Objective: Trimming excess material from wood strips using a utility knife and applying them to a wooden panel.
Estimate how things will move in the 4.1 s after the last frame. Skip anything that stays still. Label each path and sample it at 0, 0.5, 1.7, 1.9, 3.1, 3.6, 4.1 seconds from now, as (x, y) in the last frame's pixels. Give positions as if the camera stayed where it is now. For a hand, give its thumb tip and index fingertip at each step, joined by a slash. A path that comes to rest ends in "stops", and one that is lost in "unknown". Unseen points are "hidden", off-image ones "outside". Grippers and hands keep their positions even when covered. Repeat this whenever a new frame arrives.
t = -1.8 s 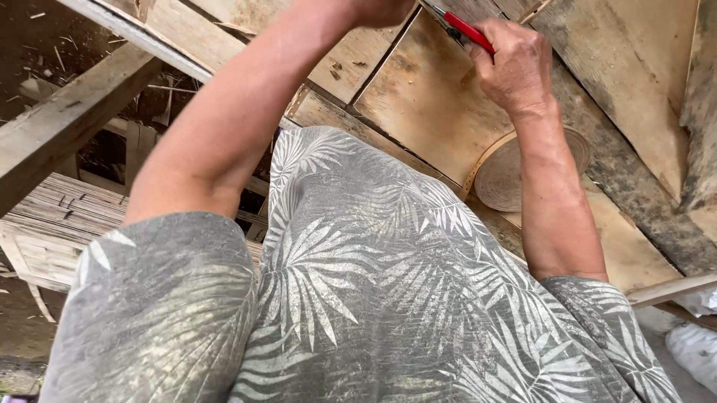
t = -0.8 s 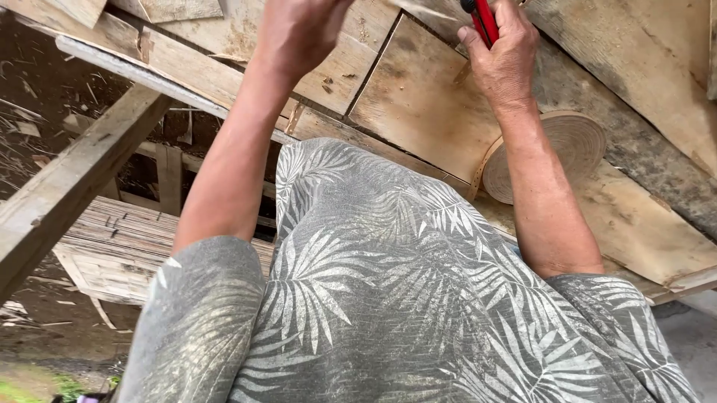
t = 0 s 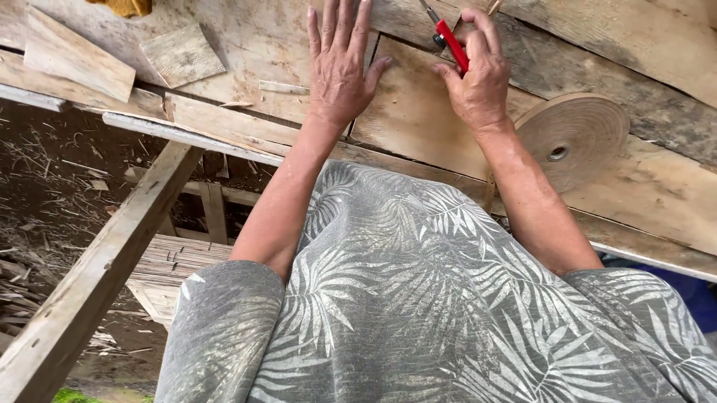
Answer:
red utility knife: (448, 39) (440, 40) (450, 29) (451, 30) (474, 22) outside (411, 10)
rectangular grey-brown veneer strip: (406, 20) (406, 20) (406, 20) (406, 20) (408, 20) outside outside
left hand: (395, 55)/outside (392, 48)/outside (386, 45)/(364, 5) (362, 21)/(352, 7) (353, 13)/(350, 24) (339, 4)/outside (332, 5)/outside
right hand: (431, 65)/(457, 43) (439, 46)/(453, 41) (441, 40)/(456, 29) (441, 39)/(456, 30) (449, 31)/(471, 30) outside (396, 14)/outside

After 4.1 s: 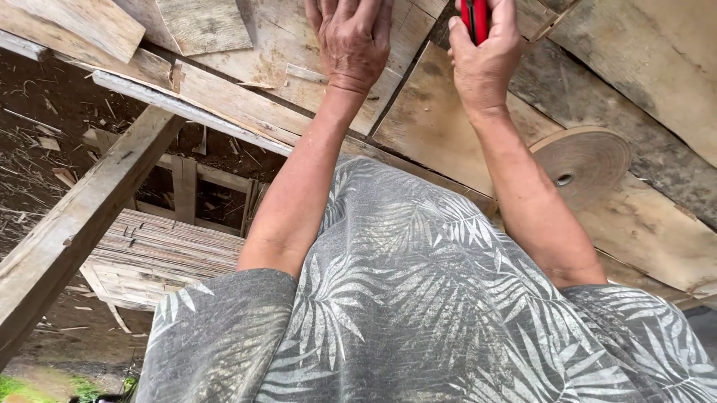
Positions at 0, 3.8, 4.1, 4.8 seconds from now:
red utility knife: (475, 17) (561, 3) outside (543, 10)
rectangular grey-brown veneer strip: (531, 16) (531, 16) (515, 9) (466, 25)
right hand: (458, 18)/(471, 4) outside outside (499, 25)/(520, 11)

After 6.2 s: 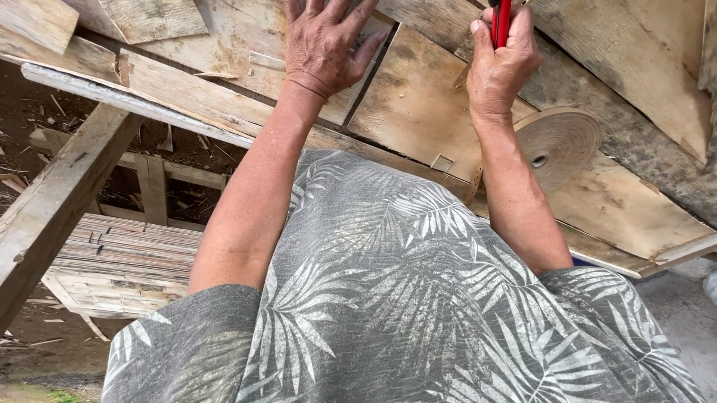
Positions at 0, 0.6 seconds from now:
left hand: (384, 29)/outside (382, 10)/outside

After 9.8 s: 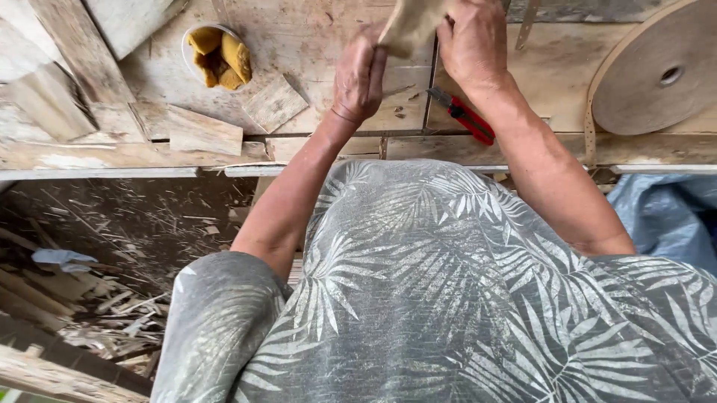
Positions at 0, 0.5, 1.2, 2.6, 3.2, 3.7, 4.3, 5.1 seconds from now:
rectangular grey-brown veneer strip: (412, 22) (434, 60) (440, 70) (353, 3) outside outside outside (441, 7)
left hand: (380, 51)/(386, 44) (402, 90)/(398, 84) (401, 83)/(391, 87) (356, 40)/(356, 50) (360, 30)/(356, 1) (360, 30)/(359, 9) (358, 30)/(355, 2) (393, 41)/(395, 38)
right hand: (449, 21)/(448, 23) (425, 18)/(443, 13) (421, 15)/(449, 11) (464, 31)/(464, 18) outside/(432, 11) unknown

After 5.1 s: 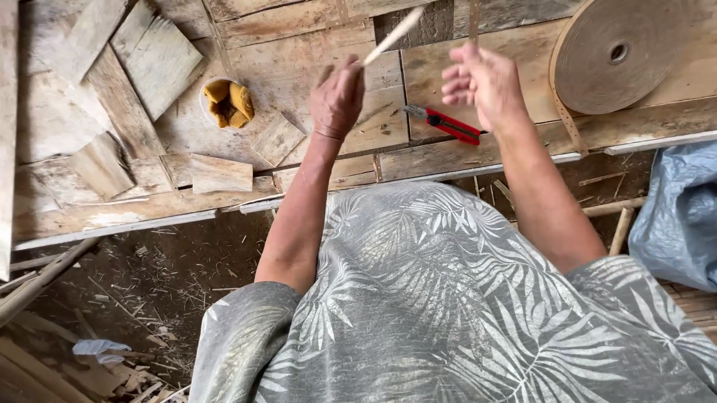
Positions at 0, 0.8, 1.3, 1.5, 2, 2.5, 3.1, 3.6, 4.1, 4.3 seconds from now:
rectangular grey-brown veneer strip: (392, 37) (427, 24) (424, 29) (425, 28) (416, 24) (415, 23) (416, 21) (416, 25) (417, 30) (418, 31)
left hand: (360, 69)/(362, 67) (366, 37)/(368, 25) (375, 37)/(371, 15) (375, 38)/(371, 16) (381, 38)/(375, 15) (383, 39)/(379, 18) stops
right hand: (466, 51)/(450, 59) (468, 13)/(468, 9) (465, 16)/(465, 12) (465, 17)/(465, 13) (457, 16)/(456, 11) (454, 28)/(452, 9) (453, 12)/(451, 2) (463, 11)/(463, 20) (461, 5)/(464, 6) (466, 14)/(467, 6)

